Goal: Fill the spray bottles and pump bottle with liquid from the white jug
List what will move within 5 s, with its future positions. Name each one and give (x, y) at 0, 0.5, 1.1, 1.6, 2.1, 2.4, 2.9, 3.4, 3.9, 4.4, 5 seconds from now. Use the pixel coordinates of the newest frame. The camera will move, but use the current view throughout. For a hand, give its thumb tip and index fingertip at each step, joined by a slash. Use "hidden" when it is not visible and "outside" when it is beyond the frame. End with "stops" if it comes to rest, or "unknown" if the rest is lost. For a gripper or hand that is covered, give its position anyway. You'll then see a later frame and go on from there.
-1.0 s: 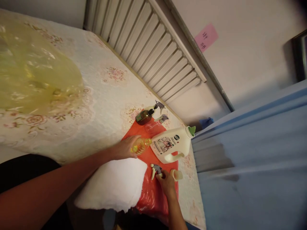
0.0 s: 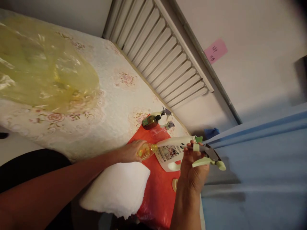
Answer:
gray and pale green spray head with tube: (209, 155) (169, 148) (159, 148) (158, 147) (159, 144) (159, 143) (160, 144) (161, 146) stops
right hand: (196, 148)/(198, 144) (162, 149)/(166, 143) (154, 149)/(157, 143) (152, 148)/(157, 146) (153, 150)/(157, 144) (153, 150)/(156, 144) stops

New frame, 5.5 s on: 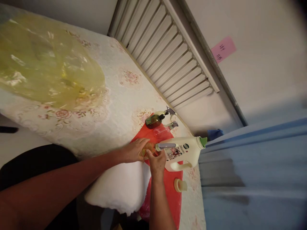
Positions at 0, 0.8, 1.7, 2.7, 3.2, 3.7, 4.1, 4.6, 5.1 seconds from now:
spray bottle of yellow liquid: (147, 151) (166, 160) (199, 173) (188, 155) (187, 154) (190, 155) (195, 159) stops
gray and pale green spray head with tube: (166, 146) (197, 167) (222, 176) (203, 152) (202, 151) (204, 153) (207, 156) stops
left hand: (146, 160)/(151, 141) (137, 156)/(140, 154) (138, 153)/(140, 149) (133, 152)/(135, 146) (132, 152)/(134, 145) (136, 152)/(139, 147) (138, 153)/(140, 151) (138, 156)/(140, 152) (137, 155)/(139, 155)
right hand: (148, 149)/(153, 147) (170, 161)/(175, 155) (201, 171)/(203, 171) (190, 152)/(192, 153) (189, 152)/(191, 151) (192, 157)/(196, 154) (189, 175)/(188, 168) (169, 196)/(167, 187) (155, 186)/(156, 177)

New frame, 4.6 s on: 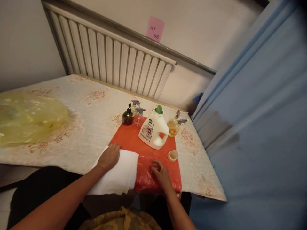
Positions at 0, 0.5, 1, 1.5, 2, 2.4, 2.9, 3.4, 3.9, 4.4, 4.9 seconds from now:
folded white cloth: (118, 172) (118, 172) (112, 174) (111, 197) (144, 188) (147, 173) (148, 174) (146, 173) (146, 173) (153, 183) (140, 189)
left hand: (118, 150)/(120, 147) (115, 151)/(120, 149) (107, 154)/(111, 154) (92, 192)/(95, 188) (137, 174)/(137, 172) (145, 154)/(149, 150) (148, 163)/(152, 155) (143, 151)/(144, 150) (145, 151)/(144, 150) (149, 170)/(152, 170) (123, 190)/(126, 185)
right hand: (153, 168)/(152, 162) (139, 165)/(138, 159) (134, 158)/(132, 157) (134, 191)/(133, 190) (168, 175)/(166, 172) (163, 158)/(163, 150) (152, 164)/(152, 155) (152, 164)/(153, 155) (152, 165)/(153, 155) (166, 163)/(161, 156) (160, 182)/(161, 180)

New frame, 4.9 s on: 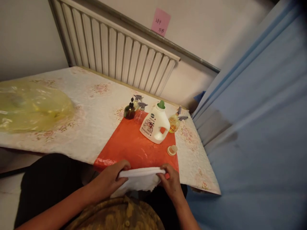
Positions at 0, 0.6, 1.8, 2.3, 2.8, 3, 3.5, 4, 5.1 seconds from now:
folded white cloth: (140, 179) (122, 179) (121, 159) (121, 158) (121, 158) (120, 158) (118, 156) (119, 158) (121, 157)
left hand: (125, 177)/(128, 173) (103, 182)/(101, 179) (109, 143)/(111, 142) (102, 160)/(103, 156) (101, 160)/(102, 154) (99, 165)/(100, 156) (98, 175)/(96, 163) (96, 174)/(97, 164) (97, 172)/(97, 168)
right hand: (159, 172)/(160, 171) (147, 173)/(150, 175) (138, 143)/(140, 141) (139, 148)/(141, 142) (139, 149)/(141, 142) (142, 150)/(142, 145) (123, 179)/(120, 174) (127, 164)/(124, 165) (143, 145)/(140, 144)

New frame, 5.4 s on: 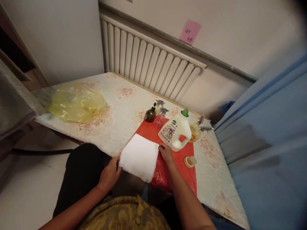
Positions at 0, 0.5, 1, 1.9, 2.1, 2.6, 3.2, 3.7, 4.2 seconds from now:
right hand: (160, 147)/(157, 147) (160, 148)/(156, 148) (160, 146)/(156, 146) (158, 147)/(157, 147) (158, 147)/(157, 147) (160, 148)/(159, 144) (145, 180)/(143, 181) (148, 165)/(144, 161) (148, 156)/(147, 149)

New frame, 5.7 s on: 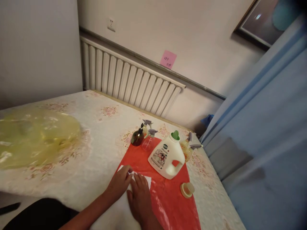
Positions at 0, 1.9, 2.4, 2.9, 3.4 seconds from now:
empty clear spray bottle: (148, 141) (148, 142) (148, 143) (144, 144) (136, 152)
left hand: (129, 174)/(131, 174) (128, 173)/(128, 174) (127, 173)/(128, 175) (128, 171)/(129, 173) (130, 167)/(128, 154)
right hand: (131, 191)/(130, 177) (148, 138)/(155, 133) (148, 138)/(156, 134) (144, 140)/(150, 136) (136, 151)/(142, 146)

